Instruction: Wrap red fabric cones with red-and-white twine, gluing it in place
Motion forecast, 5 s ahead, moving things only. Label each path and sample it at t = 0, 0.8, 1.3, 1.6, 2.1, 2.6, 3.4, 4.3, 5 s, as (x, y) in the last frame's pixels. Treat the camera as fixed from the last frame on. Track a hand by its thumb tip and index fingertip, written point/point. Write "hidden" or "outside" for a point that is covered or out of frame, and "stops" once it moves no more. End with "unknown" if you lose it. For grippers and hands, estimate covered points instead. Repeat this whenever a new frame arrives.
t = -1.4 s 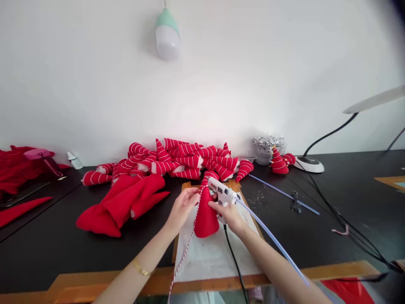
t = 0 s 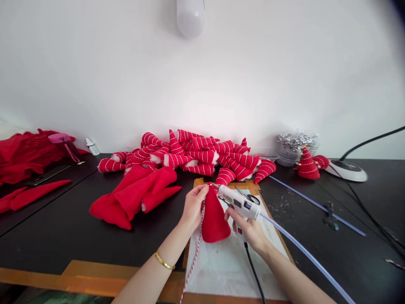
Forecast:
red fabric cone: (214, 219) (220, 228) (213, 222) (216, 218) (221, 207) (218, 207) (202, 191) (217, 182) (210, 189)
red-and-white twine: (198, 243) (198, 250) (197, 248) (196, 247) (206, 255) (211, 259) (227, 261) (226, 256) (222, 260)
white hot glue gun: (240, 205) (251, 196) (279, 191) (285, 199) stops
left hand: (210, 186)/(211, 187) (217, 191)/(217, 193) (211, 188)/(210, 191) (211, 179)/(211, 182) (225, 207)/(218, 197) (221, 215)/(220, 195) (203, 192)/(203, 192) (204, 187)/(195, 178) unknown
right hand: (228, 208)/(229, 217) (232, 202)/(233, 201) (274, 199)/(280, 195) (245, 187)/(244, 180) (225, 192)/(226, 185) (231, 190)/(229, 192) (225, 201)/(230, 206) (221, 200)/(221, 204) (210, 217)/(210, 220)

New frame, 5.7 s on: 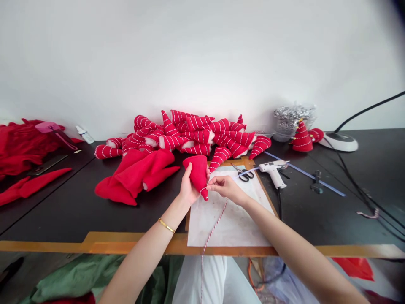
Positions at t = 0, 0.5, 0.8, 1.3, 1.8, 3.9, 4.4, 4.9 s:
left hand: (192, 163)/(205, 166) (195, 166)/(205, 167) (191, 162)/(203, 169) (193, 163)/(203, 167) (202, 166)/(203, 166) (201, 164)/(206, 169) stops

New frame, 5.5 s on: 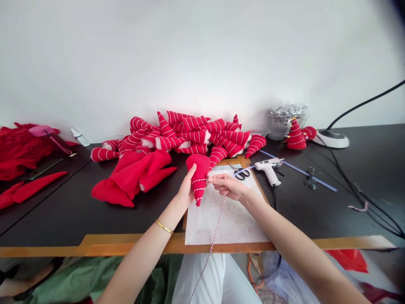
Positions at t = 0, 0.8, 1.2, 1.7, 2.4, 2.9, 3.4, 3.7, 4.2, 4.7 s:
red-and-white twine: (220, 218) (220, 214) (220, 214) (220, 215) (221, 212) (222, 211) stops
left hand: (196, 165)/(206, 171) (199, 165)/(197, 161) (200, 167)/(202, 165) (195, 165)/(210, 167) (205, 169)/(205, 165) (197, 164)/(209, 166) (201, 167)/(205, 169) (191, 163)/(206, 170) (200, 165)/(201, 163) (198, 166)/(201, 168)
right hand: (210, 180)/(213, 184) (206, 179)/(211, 182) (208, 179)/(210, 183) (208, 180)/(213, 184) (210, 176)/(215, 181) (210, 175)/(213, 179) (212, 173)/(214, 178) (212, 174)/(216, 178) (209, 174)/(213, 175) (212, 171)/(215, 175)

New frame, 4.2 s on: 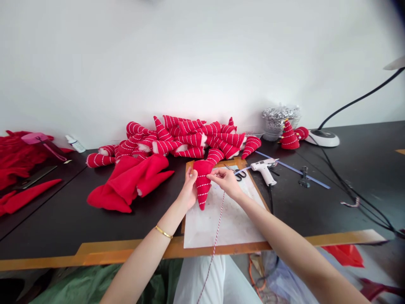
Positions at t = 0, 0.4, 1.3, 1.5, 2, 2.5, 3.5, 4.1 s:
left hand: (197, 168)/(198, 166) (195, 169)/(198, 171) (204, 173)/(203, 171) (199, 171)/(204, 174) (194, 168)/(208, 173) (208, 180)/(204, 174) (207, 177)/(204, 174) (213, 179)/(200, 168)
right hand: (206, 176)/(210, 178) (209, 174)/(212, 178) (208, 177)/(209, 180) (210, 174)/(212, 176) (210, 173)/(211, 177) (212, 172)/(213, 171) stops

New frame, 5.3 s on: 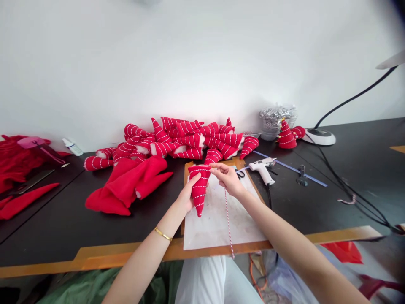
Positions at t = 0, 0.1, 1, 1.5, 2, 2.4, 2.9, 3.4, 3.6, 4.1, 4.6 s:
red fabric cone: (199, 187) (199, 187) (196, 186) (204, 177) (211, 186) (212, 185) (208, 191) (218, 178) (218, 178) (209, 187) (208, 199)
red-and-white twine: (227, 208) (227, 207) (227, 206) (227, 204) (227, 214) (227, 220) (224, 211) (229, 214) (230, 214) (227, 210) (226, 213)
left hand: (201, 174)/(204, 177) (199, 173)/(204, 176) (195, 173)/(202, 173) (199, 173)/(210, 176) (215, 186)/(197, 166) (215, 189)/(198, 166) (195, 171)/(200, 172) (206, 176)/(205, 171) (207, 176)/(205, 171) (197, 171)/(198, 170) (205, 178)/(205, 176)
right hand: (211, 170)/(209, 167) (211, 169)/(209, 167) (211, 169)/(209, 165) (219, 163)/(220, 166) (215, 168)/(217, 172) (214, 169)/(215, 173) (212, 169)/(218, 176) (220, 160)/(228, 171) (220, 160)/(228, 170) (213, 167)/(218, 172) (206, 175)/(207, 180)

